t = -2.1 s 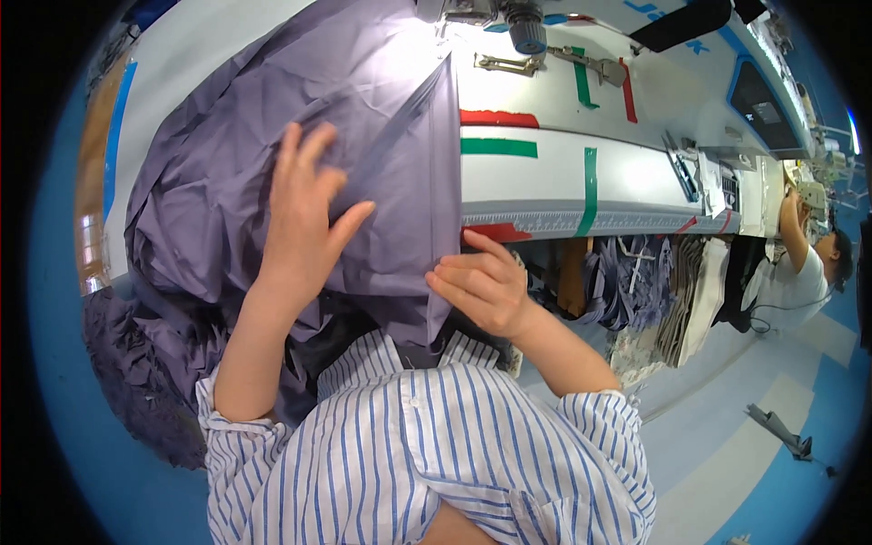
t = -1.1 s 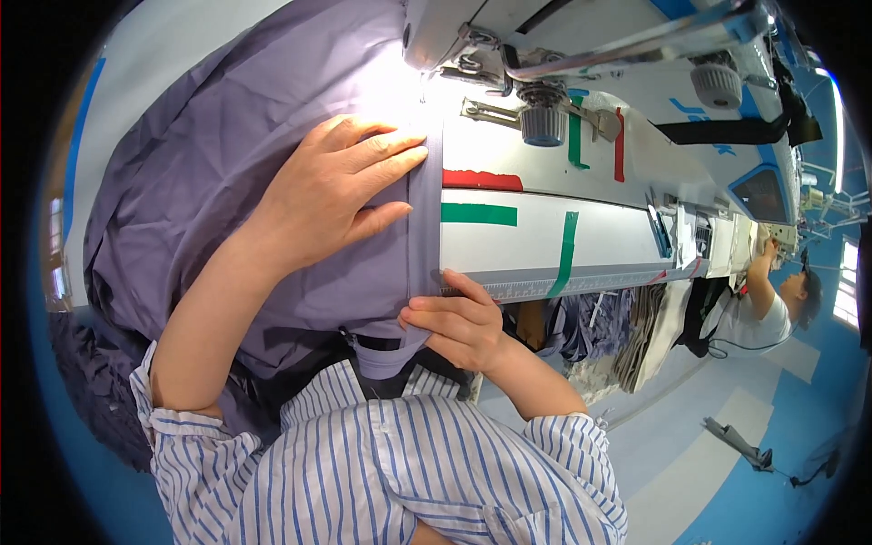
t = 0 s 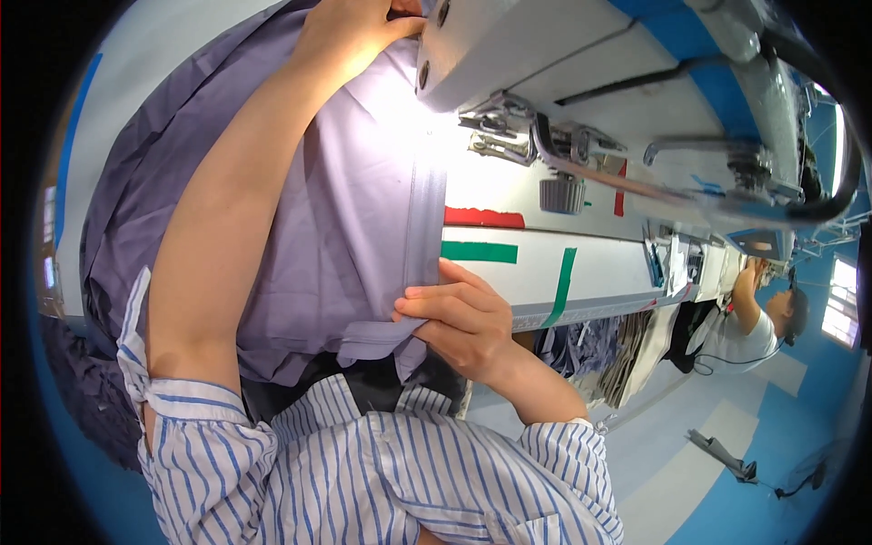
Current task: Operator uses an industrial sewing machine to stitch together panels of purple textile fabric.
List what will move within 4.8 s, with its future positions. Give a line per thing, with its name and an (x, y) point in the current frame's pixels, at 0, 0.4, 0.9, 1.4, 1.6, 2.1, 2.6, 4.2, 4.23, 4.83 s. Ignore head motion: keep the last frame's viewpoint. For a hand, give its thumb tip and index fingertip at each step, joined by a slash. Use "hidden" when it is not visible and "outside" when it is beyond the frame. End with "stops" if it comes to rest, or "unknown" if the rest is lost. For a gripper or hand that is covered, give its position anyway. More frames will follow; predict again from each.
purple fabric panel with zipper: (286, 204) (289, 188) (268, 220) (287, 237) (285, 231) (282, 246) (291, 238) (291, 272) stops
left hand: (409, 11)/(408, 4) outside (373, 97)/(376, 72) (311, 287)/(302, 272) (317, 274)/(309, 270) (386, 372)/(400, 359) (394, 390)/(413, 377) (402, 369)/(422, 354) (406, 371)/(423, 357) (420, 380)/(427, 367)
right hand: (421, 330)/(420, 325) (423, 293)/(413, 286) (431, 256)/(413, 247) (403, 390)/(404, 361) (389, 378)/(373, 361) (399, 415)/(406, 406) (400, 364)/(401, 367) (415, 399)/(433, 375) (412, 402)/(432, 378) (428, 396)/(439, 403)

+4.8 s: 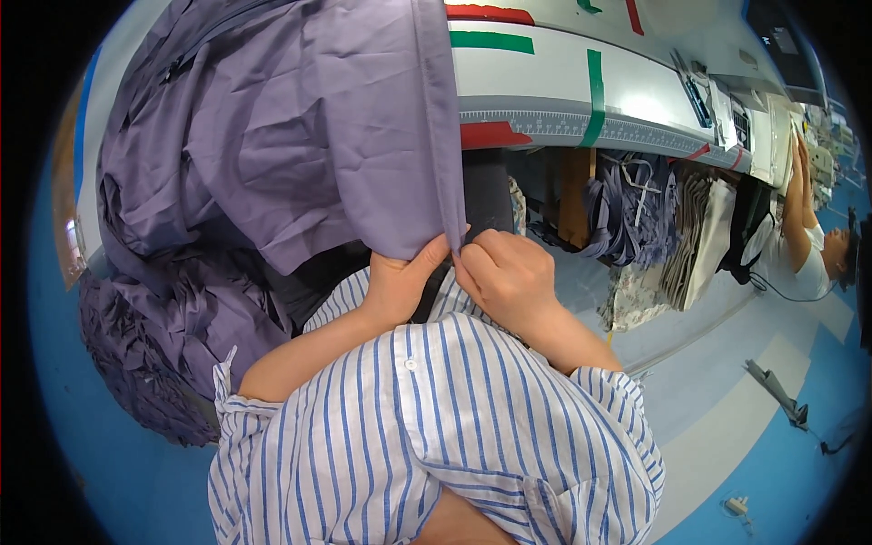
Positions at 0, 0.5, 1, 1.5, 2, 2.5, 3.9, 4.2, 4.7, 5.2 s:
purple fabric panel with zipper: (286, 129) (270, 122) (256, 99) (277, 73) (274, 73) (283, 67) (266, 37) (267, 36) (258, 15) outside
left hand: (446, 236)/(456, 223) (446, 234)/(449, 223) (354, 165)/(358, 128) (374, 193)/(360, 190) (406, 142)/(403, 121) outside unknown
right hand: (460, 259)/(474, 263) (466, 260)/(466, 247) (453, 207)/(438, 196) (436, 215)/(431, 211) (450, 222)/(455, 221) (450, 209)/(452, 208) (446, 100)/(442, 87) (443, 92)/(438, 78) (443, 89)/(434, 74) (433, 73)/(420, 58)

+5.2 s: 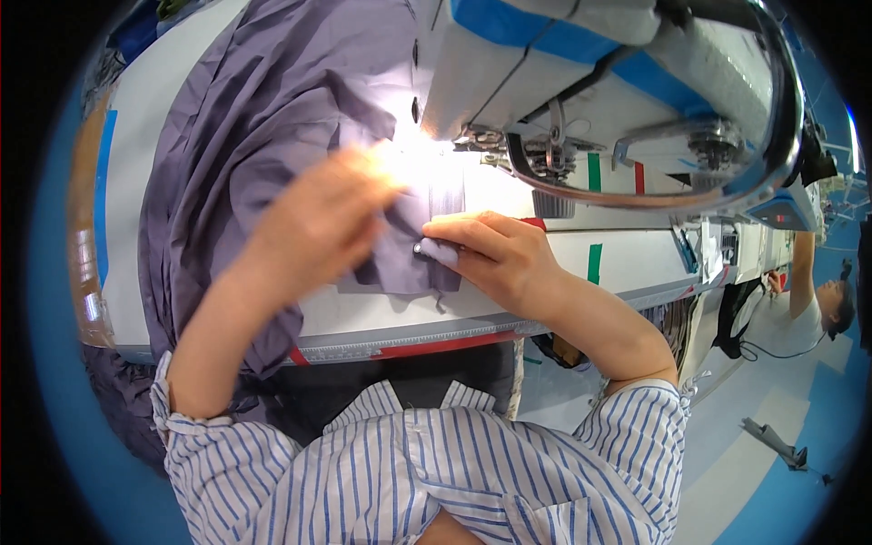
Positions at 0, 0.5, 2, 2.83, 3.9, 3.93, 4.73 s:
purple fabric panel with zipper: (286, 163) (290, 166) (298, 162) (293, 180) stops
left hand: (390, 238)/(417, 179) (417, 270)/(452, 239) (425, 269)/(440, 254) (431, 282)/(438, 271) (418, 264)/(436, 248) (418, 264)/(436, 248) (430, 274)/(445, 259)
right hand: (458, 264)/(448, 253) (460, 290)/(464, 278) (460, 191)/(465, 175) (473, 172)/(481, 144) (477, 289)/(464, 272) (476, 289)/(462, 273) (481, 294)/(465, 282)

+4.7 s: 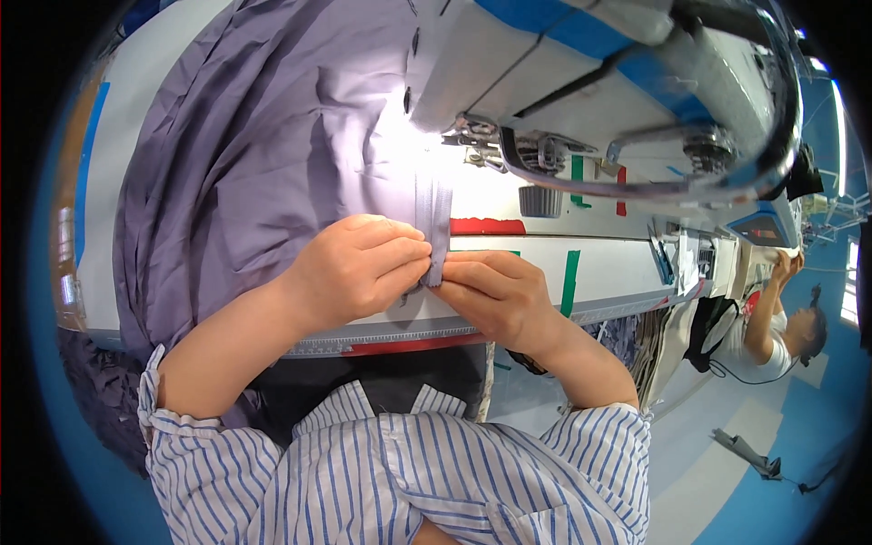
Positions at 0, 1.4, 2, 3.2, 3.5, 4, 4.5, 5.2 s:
purple fabric panel with zipper: (272, 170) (253, 158) (242, 149) (242, 125) (246, 118) (223, 173) (218, 371) outside
left hand: (407, 273)/(422, 258) (388, 251)/(412, 230) (383, 237)/(410, 210) (377, 187)/(403, 161) (380, 179)/(402, 150) (315, 319)/(310, 214) (329, 504)/(347, 497) unknown
right hand: (457, 296)/(441, 283) (464, 264)/(447, 246) (456, 243)/(438, 219) (458, 205)/(444, 181) (467, 202)/(451, 183) (473, 219)/(460, 212) (296, 372)/(246, 371) outside

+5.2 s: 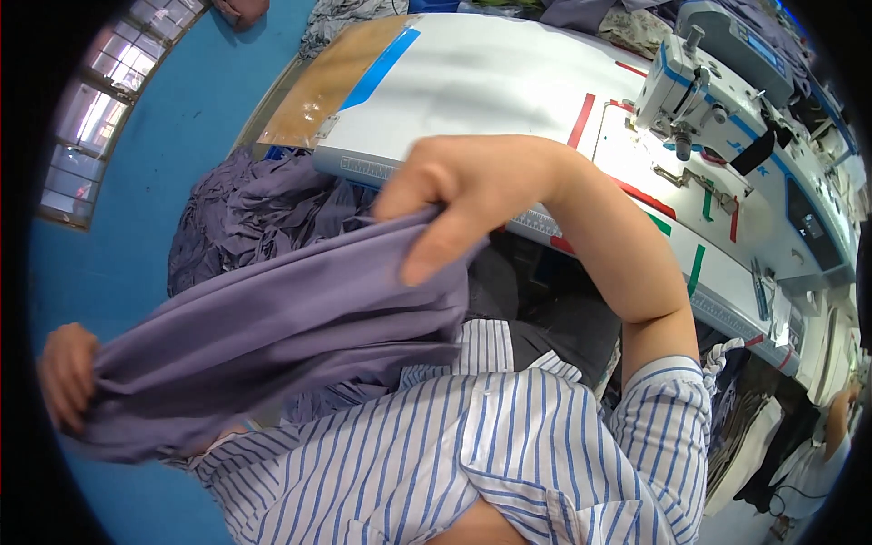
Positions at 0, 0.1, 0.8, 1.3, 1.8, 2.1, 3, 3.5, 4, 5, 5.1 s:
purple fabric panel with zipper: (279, 334) (270, 346) (233, 327) (208, 323) (232, 187) (253, 166) (309, 231) (289, 232) (426, 230) (460, 225) (466, 228)
left hand: (97, 399)/(116, 416) (120, 385)/(142, 383) (182, 351)/(191, 321) (77, 238)/(85, 211) unknown
right hand: (403, 293)/(416, 281) (431, 318)/(446, 306) (322, 335)/(331, 312) (384, 336)/(365, 300) (376, 318)/(361, 303) (382, 281)/(366, 264) (276, 164)/(320, 183) (519, 391)/(556, 345) (446, 213)/(443, 203) (630, 331)/(638, 298) (623, 341)/(631, 311)

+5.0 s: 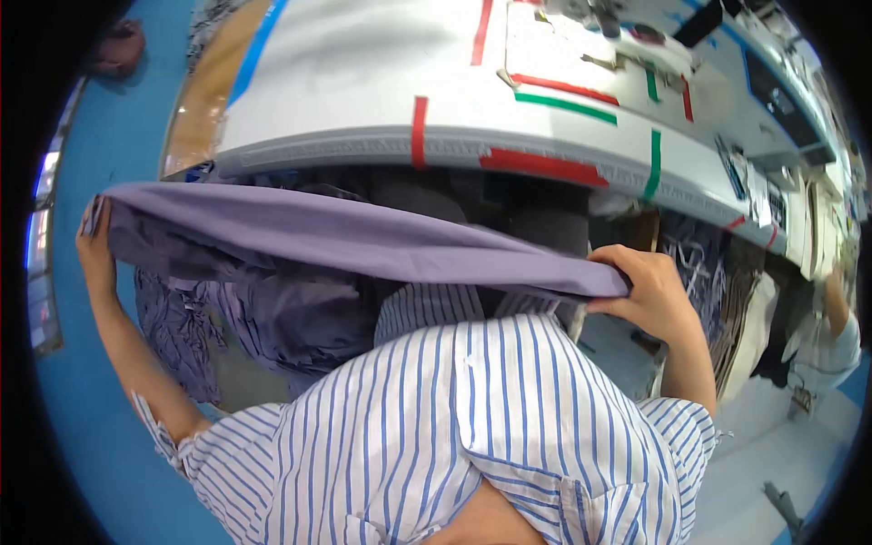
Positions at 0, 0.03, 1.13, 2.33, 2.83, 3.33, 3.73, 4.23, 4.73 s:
purple fabric panel with zipper: (347, 245) (357, 240) (413, 212) (347, 144) (416, 141) (462, 203) (466, 185) (492, 227) (447, 243)
left hand: (90, 221)/(91, 209) (109, 197)/(111, 186) (156, 154)/(156, 145) (348, 63)/(360, 50) (496, 44)/(496, 28) (400, 147)/(407, 122) (504, 110)/(525, 72) (548, 158)/(578, 103) (574, 217)/(595, 164)
right hand: (594, 298)/(598, 255) (588, 304)/(592, 265) (524, 302)/(524, 289) (373, 211)/(364, 178) (478, 226)/(493, 222) (530, 143)/(553, 131) (532, 143)/(546, 128) (584, 146)/(587, 111) (610, 165)/(618, 153)

